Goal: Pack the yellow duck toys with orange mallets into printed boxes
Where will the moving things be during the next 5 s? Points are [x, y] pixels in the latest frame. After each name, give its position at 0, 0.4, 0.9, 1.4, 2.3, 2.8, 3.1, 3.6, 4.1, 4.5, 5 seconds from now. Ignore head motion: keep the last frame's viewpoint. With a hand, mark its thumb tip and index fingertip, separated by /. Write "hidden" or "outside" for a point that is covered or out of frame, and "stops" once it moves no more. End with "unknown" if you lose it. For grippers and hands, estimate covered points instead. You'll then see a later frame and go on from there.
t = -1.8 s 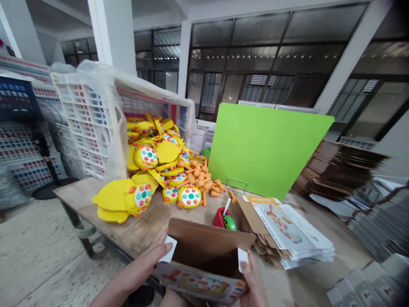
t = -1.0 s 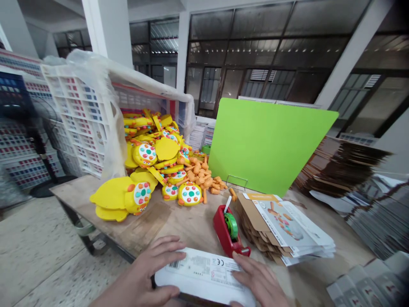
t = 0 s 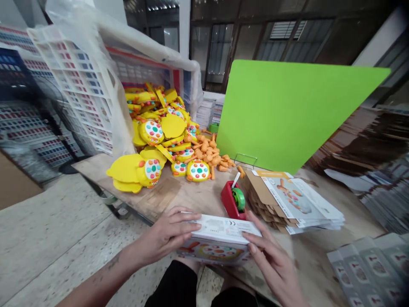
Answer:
printed duck toy box: [216, 240] [219, 244] [223, 239] [199, 199] [214, 206] [215, 207] [215, 206] [214, 210] [213, 205] [212, 209] [197, 220]
red tape dispenser: [234, 201] [234, 201] [234, 201] [234, 201] [245, 213] [241, 213] [240, 213] [240, 207] stops
left hand: [188, 233]/[201, 228] [188, 254]/[206, 241] [197, 251]/[211, 237] [184, 216]/[193, 199] [200, 223]/[208, 208] [200, 223]/[207, 208] [200, 224]/[207, 208] [203, 230]/[211, 210] [208, 237]/[220, 219] [197, 234]/[205, 217] [171, 236]/[176, 222]
right hand: [251, 247]/[240, 237] [247, 252]/[239, 239] [254, 248]/[251, 236] [254, 213]/[255, 213] [256, 227]/[254, 231] unknown

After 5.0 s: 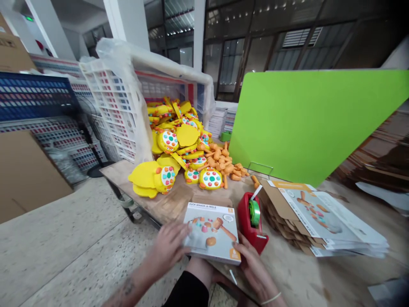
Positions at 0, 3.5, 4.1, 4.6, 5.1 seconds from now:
printed duck toy box: [211, 229] [223, 244] [224, 245] stops
yellow duck toy: [165, 178] [229, 238] stops
orange toy mallet: hidden [213, 182] [202, 239] [203, 222] [203, 224]
left hand: [185, 242]/[190, 228] [211, 182]/[214, 171] [207, 228]/[210, 225] [202, 207]/[201, 204] [210, 238]/[195, 198]
right hand: [233, 240]/[235, 229] [248, 273]/[248, 248] [249, 275]/[246, 245] [250, 275]/[247, 249] [251, 268]/[254, 244]

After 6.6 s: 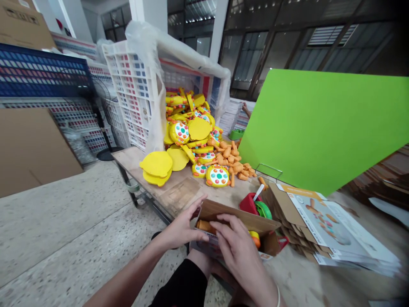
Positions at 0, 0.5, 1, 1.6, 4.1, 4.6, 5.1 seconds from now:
printed duck toy box: [233, 237] [231, 241] [234, 240] [233, 239] [225, 231] [228, 239] [228, 238]
yellow duck toy: [251, 238] [235, 236] hidden hidden hidden hidden hidden
left hand: [210, 242]/[207, 196] [209, 220]/[211, 203] [212, 240]/[215, 223] [213, 233]/[216, 226] [261, 251]/[259, 251] [262, 243]/[276, 240] [269, 257]/[276, 254]
right hand: [222, 234]/[209, 227] [267, 237]/[265, 227] [264, 256]/[260, 236] [267, 256]/[260, 240] [251, 254]/[256, 220] [259, 253]/[267, 220] [256, 251]/[258, 225]

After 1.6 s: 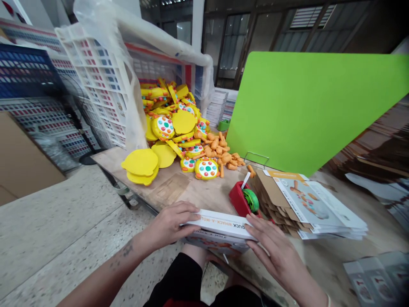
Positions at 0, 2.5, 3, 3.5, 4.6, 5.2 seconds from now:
printed duck toy box: [219, 230] [211, 224] [214, 231] [213, 230] [210, 231] [207, 222]
left hand: [197, 228]/[201, 221] [246, 238]/[244, 238] [246, 230]/[259, 226] [254, 242]/[260, 239] [248, 232]/[244, 233] [239, 233]/[248, 231]
right hand: [252, 241]/[244, 227] [237, 242]/[242, 208] [244, 240]/[251, 207] [241, 238]/[243, 213] [241, 236]/[247, 223] [241, 234]/[247, 218]

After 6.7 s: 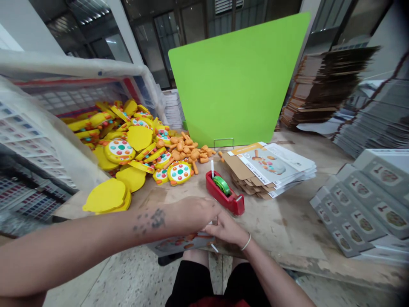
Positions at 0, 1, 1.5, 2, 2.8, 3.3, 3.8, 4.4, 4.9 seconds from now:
printed duck toy box: [180, 241] [183, 220] [182, 218] [181, 216] [192, 218] [196, 218] [196, 217] [195, 216] [192, 228]
right hand: [199, 230]/[198, 203] [214, 216]/[214, 196] [209, 215]/[212, 189] [209, 216]/[212, 189] [235, 192]/[238, 194] [241, 198]/[245, 201] [230, 219]/[236, 224] [208, 218]/[216, 227] [233, 231]/[245, 210]

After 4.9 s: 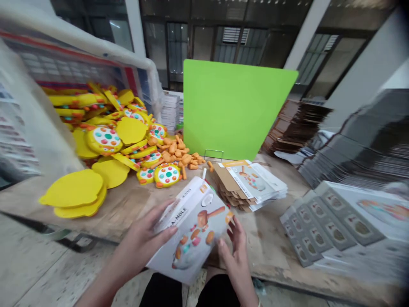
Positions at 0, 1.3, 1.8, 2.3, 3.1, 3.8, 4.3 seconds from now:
printed duck toy box: [190, 230] [401, 201] [401, 201] [401, 201] hidden hidden hidden
printed duck toy box: [251, 180] [251, 180] [250, 181] [268, 182] [200, 200] [188, 243] hidden
left hand: [177, 223]/[179, 200] [219, 279]/[228, 275] unknown

